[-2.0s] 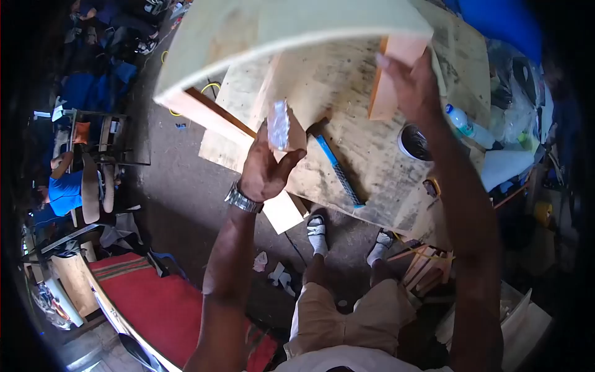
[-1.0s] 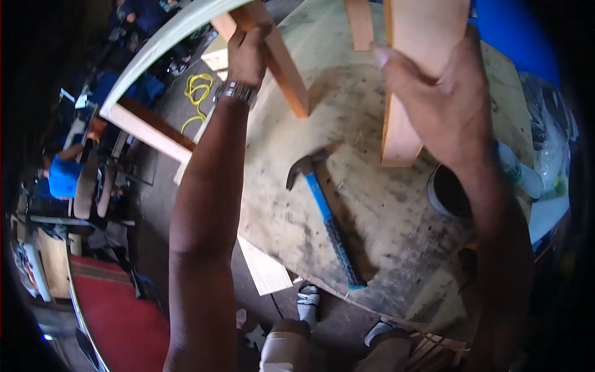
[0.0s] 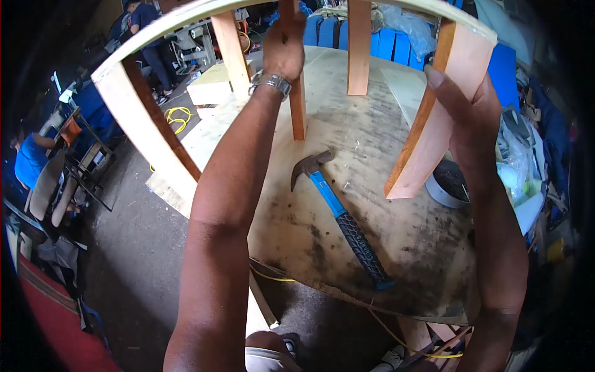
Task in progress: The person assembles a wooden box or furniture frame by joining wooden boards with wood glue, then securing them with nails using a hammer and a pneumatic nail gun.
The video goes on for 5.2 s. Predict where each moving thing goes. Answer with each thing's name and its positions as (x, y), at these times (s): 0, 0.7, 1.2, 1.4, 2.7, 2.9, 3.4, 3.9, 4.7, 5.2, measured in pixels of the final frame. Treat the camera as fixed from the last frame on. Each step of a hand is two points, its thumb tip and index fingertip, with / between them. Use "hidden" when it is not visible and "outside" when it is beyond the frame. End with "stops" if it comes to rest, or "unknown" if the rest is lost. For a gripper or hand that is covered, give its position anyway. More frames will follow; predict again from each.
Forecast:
plywood panel with wooden legs: (279, 3) (227, 1) outside outside outside outside (290, 51) stops
yellow pneumatic nail gun: (489, 241) (489, 241) (489, 241) (489, 241) (489, 241) (489, 241) (489, 241) (489, 241) hidden outside
left hand: (305, 16)/(295, 24) (288, 15)/(287, 28) (304, 16)/(298, 27) (306, 18)/(300, 26) (294, 19)/(286, 21) (289, 19)/(285, 21) (265, 35)/(261, 29) (249, 49)/(245, 48) (236, 92)/(234, 99) (236, 150)/(239, 155)
right hand: (435, 73)/(439, 55) (428, 80)/(432, 65) (426, 69)/(439, 52) (434, 83)/(438, 69) (436, 76)/(441, 62) (449, 74)/(447, 64) (496, 85)/(491, 86) (542, 292)/(548, 268) unknown

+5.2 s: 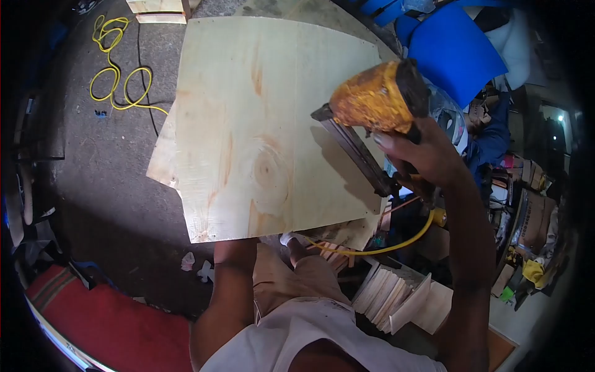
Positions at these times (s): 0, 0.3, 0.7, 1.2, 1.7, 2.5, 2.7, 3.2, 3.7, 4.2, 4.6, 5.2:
blue-handled claw hammer: hidden hidden hidden hidden hidden hidden hidden (317, 226) (402, 246) (396, 257) (405, 252) (413, 228)
yellow pneumatic nail gun: (377, 116) (358, 106) (352, 101) (353, 102) (356, 111) (425, 220) (381, 242) (355, 225) stops
left hand: (244, 191)/(238, 180) (245, 200)/(239, 190) (244, 211)/(240, 202) (263, 213)/(260, 204) (246, 238)/(245, 242) (290, 267)/(289, 262) (288, 219)/(279, 214) (331, 230)/(323, 238) (362, 187)/(366, 180) (359, 189)/(365, 183) (361, 170)/(365, 172) (381, 272)/(378, 268)
right hand: (379, 140)/(380, 143) (357, 130)/(356, 124) (347, 122)/(352, 120) (346, 126)/(348, 118) (343, 137)/(347, 126) (435, 257)/(430, 232) (389, 267)/(395, 245) (359, 250)/(365, 233) (400, 270)/(398, 265) (391, 276)/(392, 272) (399, 273)/(400, 269) (388, 267)/(388, 262)

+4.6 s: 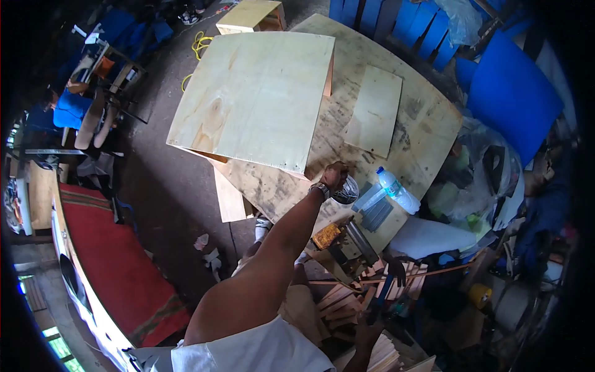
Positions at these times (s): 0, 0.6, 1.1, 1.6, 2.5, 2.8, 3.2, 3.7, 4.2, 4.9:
blue-handled claw hammer: (384, 291) (336, 200) (256, 125) (273, 158) (226, 78) (224, 80) (199, 26) (180, 16) hidden (222, 92)
steel nail: hidden hidden hidden (223, 75) (242, 74) (242, 74) (241, 73) (241, 73) (241, 73) hidden
left hand: (345, 167)/(348, 170) (271, 231)/(274, 228) (183, 183)/(185, 162) (221, 74)/(224, 72) (239, 73)/(242, 69) (239, 73)/(242, 69) (226, 60)/(233, 58) (206, 53)/(214, 56) (213, 60)/(220, 56) (219, 62)/(225, 60)
right hand: (361, 313)/(368, 311) (288, 235)/(296, 234) (221, 172)/(232, 182) (228, 197)/(239, 197) (210, 111)/(225, 128) (211, 107)/(229, 127) (177, 68)/(193, 87) (160, 56)/(178, 68) (137, 14)/(148, 35) (216, 121)/(229, 133)

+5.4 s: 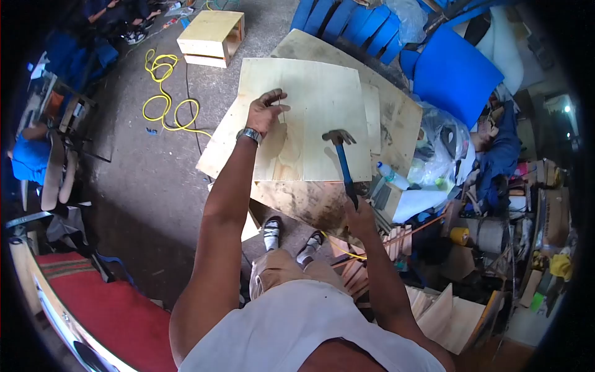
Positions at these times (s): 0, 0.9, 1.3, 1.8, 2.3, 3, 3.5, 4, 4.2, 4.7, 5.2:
plywood panel with wooden legs: (302, 116) (302, 116) (302, 116) (302, 116) (302, 116) (302, 116) (302, 116) (302, 116) (303, 121) (284, 74) (289, 81)
short wooden post: hidden hidden hidden hidden hidden hidden hidden hidden hidden (302, 89) (322, 67)
blue-handled claw hammer: (345, 167) (346, 159) (346, 123) (329, 132) (339, 135) (540, 146) (330, 128) (379, 237) (380, 222) (383, 219) (383, 219)
left hand: (281, 106)/(281, 92) (308, 113)/(308, 109) (309, 113)/(307, 108) (308, 116)/(308, 110) (289, 105)/(288, 91) (285, 105)/(282, 87) (287, 102)/(287, 88) (346, 185)/(357, 157) (340, 174)/(354, 152) (356, 65)/(347, 53) (274, 17)/(264, 18)
right hand: (345, 196)/(348, 205) (346, 190)/(349, 196) (340, 155)/(344, 163) (332, 159)/(339, 169) (334, 166)/(334, 174) (431, 114)/(410, 116) (334, 157)/(343, 165) (383, 253)/(386, 255) (390, 238)/(392, 240) (395, 252)/(397, 249) (408, 178)/(411, 176)

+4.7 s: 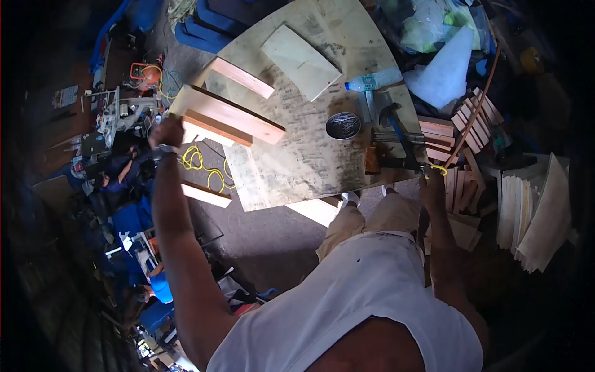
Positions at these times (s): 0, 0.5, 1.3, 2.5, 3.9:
plywood panel with wooden legs: (200, 139) (197, 150) (238, 213) (281, 153) (284, 153)
short wooden post: (218, 128) (196, 119) (213, 186) (246, 155) (246, 155)
plastic glue bottle with blue cap: (374, 81) (374, 81) (374, 81) (374, 81) (387, 10)
left hand: (181, 119)/(171, 124) (140, 175)/(144, 169) (201, 224)/(205, 234) (218, 201)/(219, 206) (319, 261)/(329, 266)
right hand: (423, 175)/(427, 168) (283, 142)/(296, 126) (243, 148)/(247, 141) (367, 195)/(372, 182) (386, 19)/(390, 7)

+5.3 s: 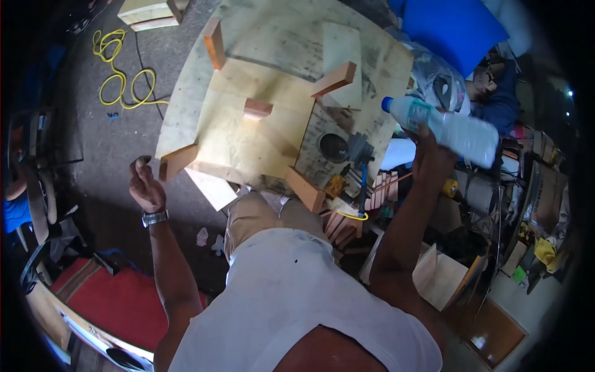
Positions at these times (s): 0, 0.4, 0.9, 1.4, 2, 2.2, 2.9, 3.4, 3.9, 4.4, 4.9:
plastic glue bottle with blue cap: (442, 128) (417, 91) (389, 58) (380, 59) outside outside outside outside (142, 164) (137, 167) (143, 196)
left hand: (140, 160)/(148, 158) (155, 143)/(159, 141) (153, 143)/(158, 142) (153, 142)/(158, 141) (144, 145)/(152, 145) (144, 145)/(152, 144) (144, 145)/(153, 145) (158, 183)/(159, 177) (179, 174)/(172, 170) stops
right hand: (414, 123)/(427, 111) (395, 95)/(403, 89) (370, 60)/(382, 54) (366, 64)/(378, 53) (194, 12)/(200, 3) (198, 5)/outside (195, 5)/outside (186, 18)/(193, 7) (150, 173)/(136, 172) (141, 180)/(135, 171) (138, 195)/(130, 191)

